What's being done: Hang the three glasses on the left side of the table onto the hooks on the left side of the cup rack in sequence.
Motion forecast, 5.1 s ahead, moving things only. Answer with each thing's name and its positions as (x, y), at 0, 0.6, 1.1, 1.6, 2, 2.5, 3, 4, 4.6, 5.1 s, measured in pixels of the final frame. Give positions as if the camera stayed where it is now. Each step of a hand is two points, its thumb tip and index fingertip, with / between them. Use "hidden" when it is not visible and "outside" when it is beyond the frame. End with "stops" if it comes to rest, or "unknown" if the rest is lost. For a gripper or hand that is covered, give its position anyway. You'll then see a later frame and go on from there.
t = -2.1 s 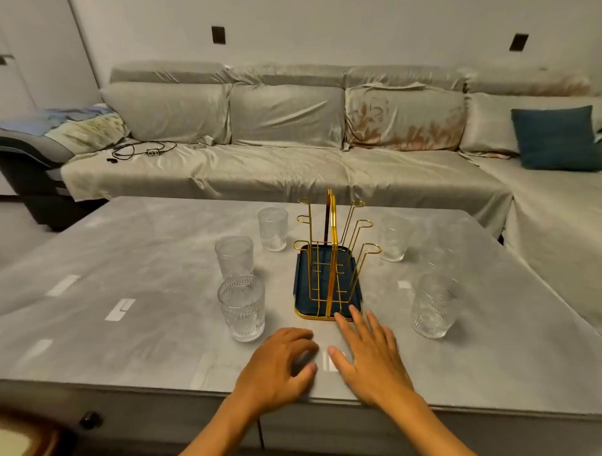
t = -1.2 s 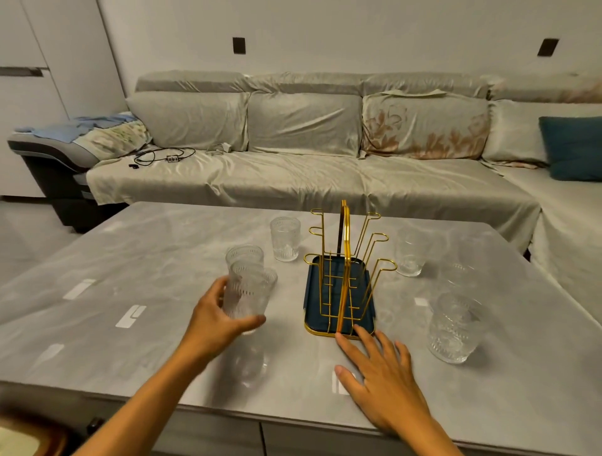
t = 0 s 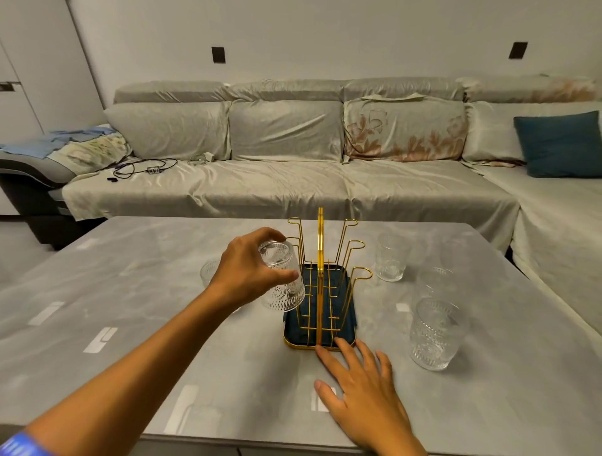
clear ribbed glass: (280, 275) (283, 290) stops
clear ribbed glass: (215, 280) (215, 280) (215, 280) (215, 280) (221, 282) (212, 225) (276, 220) (289, 253) stops
left hand: (301, 274)/(285, 238) (301, 289)/(290, 254) (300, 290)/(287, 254) (231, 281)/(214, 263) (245, 302)/(218, 283) (218, 235)/(198, 207) (290, 217)/(276, 188) (298, 257)/(297, 226) (252, 242)/(248, 230) (277, 258)/(258, 251)
right hand: (318, 378)/(320, 340) (319, 378)/(321, 339) (318, 378)/(327, 336) (336, 365)/(353, 338) (332, 360)/(353, 326) (331, 361)/(347, 326) (330, 362)/(347, 325) (329, 363)/(345, 327) (331, 362)/(352, 327) (334, 365)/(348, 327)

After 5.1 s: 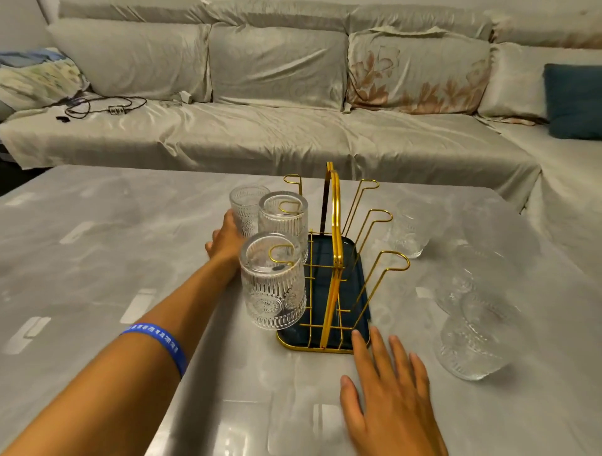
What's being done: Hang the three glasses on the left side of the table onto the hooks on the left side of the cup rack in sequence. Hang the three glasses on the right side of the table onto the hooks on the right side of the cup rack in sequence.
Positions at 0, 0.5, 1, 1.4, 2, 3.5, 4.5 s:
clear ribbed glass: (249, 211) (228, 193) (238, 104) (286, 154) (292, 182) (284, 189) (284, 189)
clear ribbed glass: (478, 337) (478, 337) (478, 337) (478, 337) (478, 337) (478, 337) (518, 205)
left hand: (267, 227)/(243, 215) (244, 205)/(213, 197) (256, 96)/(215, 60) (301, 153)/(271, 116) (304, 190)/(301, 162) (252, 343)/(242, 304) (254, 343)/(243, 305)
right hand: (343, 375)/(363, 325) (337, 369)/(360, 319) (335, 367)/(356, 318) (339, 356)/(347, 375) (349, 356)/(357, 383) (428, 376)/(472, 360) (538, 191)/outside

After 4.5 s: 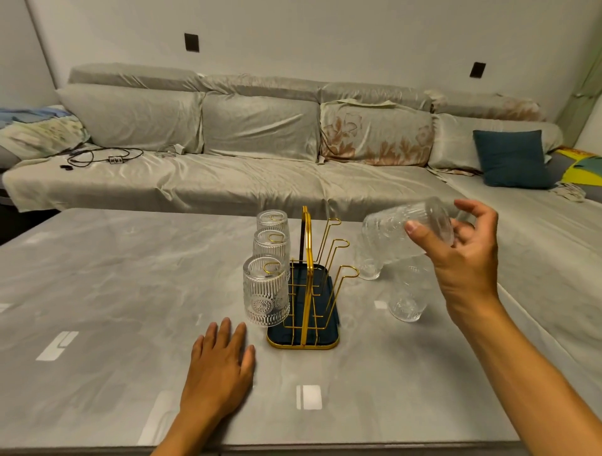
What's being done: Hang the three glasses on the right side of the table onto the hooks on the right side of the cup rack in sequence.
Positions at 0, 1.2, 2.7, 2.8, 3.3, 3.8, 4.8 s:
clear ribbed glass: (406, 231) (349, 293) stops
clear ribbed glass: (410, 292) (410, 292) (362, 226) (357, 229) (340, 258) stops
clear ribbed glass: (370, 259) (370, 259) (370, 259) (370, 259) hidden hidden (378, 210)
right hand: (407, 223)/(444, 202) (376, 286)/(404, 265) (348, 216)/(371, 201) (341, 224)/(363, 208) (328, 253)/(342, 233) (357, 224)/(368, 223) (377, 200)/(397, 189)

